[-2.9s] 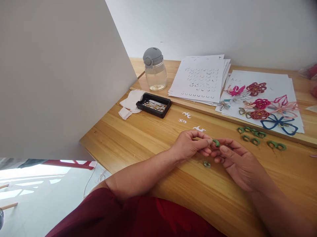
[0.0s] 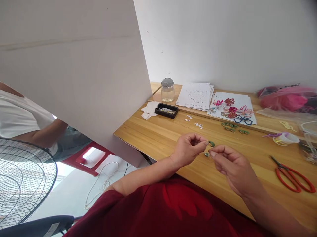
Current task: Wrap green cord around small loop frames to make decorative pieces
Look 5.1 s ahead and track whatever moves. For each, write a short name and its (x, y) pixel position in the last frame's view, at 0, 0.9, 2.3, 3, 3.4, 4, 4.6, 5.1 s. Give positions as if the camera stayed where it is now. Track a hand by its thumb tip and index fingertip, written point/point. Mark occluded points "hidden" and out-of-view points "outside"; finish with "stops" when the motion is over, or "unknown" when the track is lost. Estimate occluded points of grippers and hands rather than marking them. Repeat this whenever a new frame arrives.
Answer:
green cord-wrapped loop frame: (212, 144) (219, 147) (218, 147) (219, 147) (218, 147) (219, 148) (219, 144) (213, 139)
left hand: (213, 142)/(206, 144) (220, 146)/(217, 144) (221, 143)/(214, 146) (219, 145)/(215, 145) (219, 144)/(213, 146) (225, 148)/(214, 147) (224, 142)/(213, 143) (215, 137)/(208, 139)
right hand: (209, 151)/(211, 155) (220, 143)/(220, 148) (219, 142)/(220, 147) (219, 142)/(220, 148) (219, 143)/(220, 149) (220, 140)/(220, 142) (217, 141)/(217, 146) (218, 145)/(217, 148)

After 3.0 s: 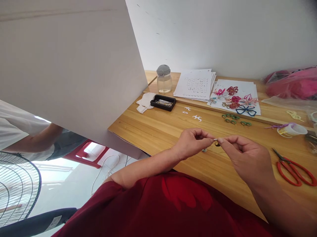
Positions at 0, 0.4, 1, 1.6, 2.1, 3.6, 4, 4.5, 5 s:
green cord-wrapped loop frame: (218, 144) (216, 143) (217, 145) (218, 140) (212, 135) (218, 144) (212, 135) (219, 144) (211, 135)
left hand: (218, 141)/(214, 141) (218, 140)/(211, 142) (225, 145)/(212, 144) (224, 140)/(211, 139) (214, 133)/(206, 135) (225, 143)/(212, 142) (217, 132)/(207, 134) (225, 145)/(213, 143) (215, 132)/(206, 134)
right hand: (218, 138)/(219, 144) (218, 139)/(218, 145) (219, 136)/(219, 138) (216, 137)/(216, 142) (216, 142)/(216, 145) (218, 129)/(219, 134) (208, 144)/(211, 151) (220, 129)/(222, 135) (205, 145)/(208, 152)

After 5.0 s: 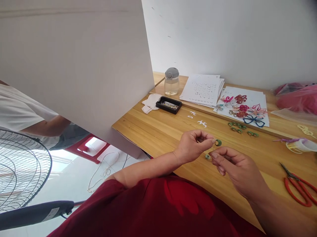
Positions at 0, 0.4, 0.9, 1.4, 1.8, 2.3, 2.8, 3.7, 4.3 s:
green cord-wrapped loop frame: (218, 143) (225, 154) (219, 144) (226, 155) (218, 144) (223, 154) (217, 144) (222, 152) (222, 152)
left hand: (223, 140)/(212, 141) (228, 155)/(220, 152) (220, 141)/(213, 142) (229, 156)/(221, 154) (220, 142)/(212, 143) (228, 155)/(219, 153) (218, 141)/(212, 142) (233, 151)/(217, 149) (226, 151)/(218, 148)
right hand: (211, 153)/(213, 160) (228, 139)/(229, 144) (210, 153)/(214, 161) (225, 139)/(228, 145) (210, 154)/(214, 162) (222, 139)/(224, 145) (209, 151)/(214, 159) (222, 142)/(222, 145) (222, 142)/(222, 144)

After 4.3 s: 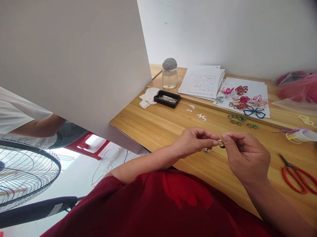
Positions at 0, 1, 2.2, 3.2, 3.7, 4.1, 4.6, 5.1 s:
green cord-wrapped loop frame: (222, 145) (222, 145) (222, 145) (216, 136) (221, 145) (219, 137) (220, 145) (217, 136)
left hand: (226, 143)/(218, 141) (222, 137)/(217, 139) (228, 144)/(217, 141) (222, 135)/(209, 134) (224, 145)/(215, 142) (224, 136)/(212, 136) (230, 147)/(216, 142) (220, 136)/(211, 135)
right hand: (222, 135)/(221, 137) (222, 136)/(222, 137) (221, 136)/(221, 138) (211, 148)/(211, 151) (221, 133)/(221, 134) (215, 141)/(217, 143) (224, 133)/(225, 136) (210, 145)/(213, 150)

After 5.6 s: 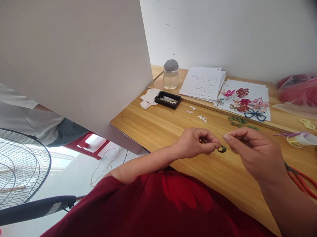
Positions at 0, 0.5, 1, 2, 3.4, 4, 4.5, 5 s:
green cord-wrapped loop frame: (222, 149) (215, 140) (221, 148) (223, 147) (215, 143) (213, 146) (214, 149) (219, 147)
left hand: (226, 149)/(218, 146) (216, 140)/(211, 139) (228, 150)/(216, 144) (227, 148)/(216, 144) (219, 142)/(209, 141) (215, 145)/(208, 145) (222, 149)/(210, 147) (222, 149)/(215, 145)
right hand: (221, 135)/(225, 139) (210, 151)/(214, 157) (218, 138)/(219, 141) (218, 141)/(220, 145) (211, 147)/(212, 148) (220, 147)/(219, 140) (216, 146)/(216, 147) (220, 144)/(220, 149)

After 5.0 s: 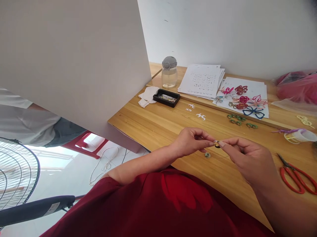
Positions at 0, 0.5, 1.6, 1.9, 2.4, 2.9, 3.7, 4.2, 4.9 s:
green cord-wrapped loop frame: (217, 144) (217, 143) (220, 145) (221, 142) (215, 138) (220, 143) (223, 144) (218, 140) (216, 136)
left hand: (221, 146)/(214, 142) (223, 144)/(214, 142) (228, 146)/(215, 142) (226, 143)/(215, 140) (223, 137)/(209, 136) (226, 142)/(214, 140) (230, 144)/(216, 141) (225, 139)/(212, 138) (223, 134)/(210, 134)
right hand: (219, 141)/(219, 146) (220, 140)/(219, 144) (221, 137)/(220, 137) (217, 137)/(216, 139) (218, 145)/(216, 145) (212, 135)/(214, 135) (217, 134)/(218, 137) (222, 143)/(222, 146) (207, 150)/(209, 157)

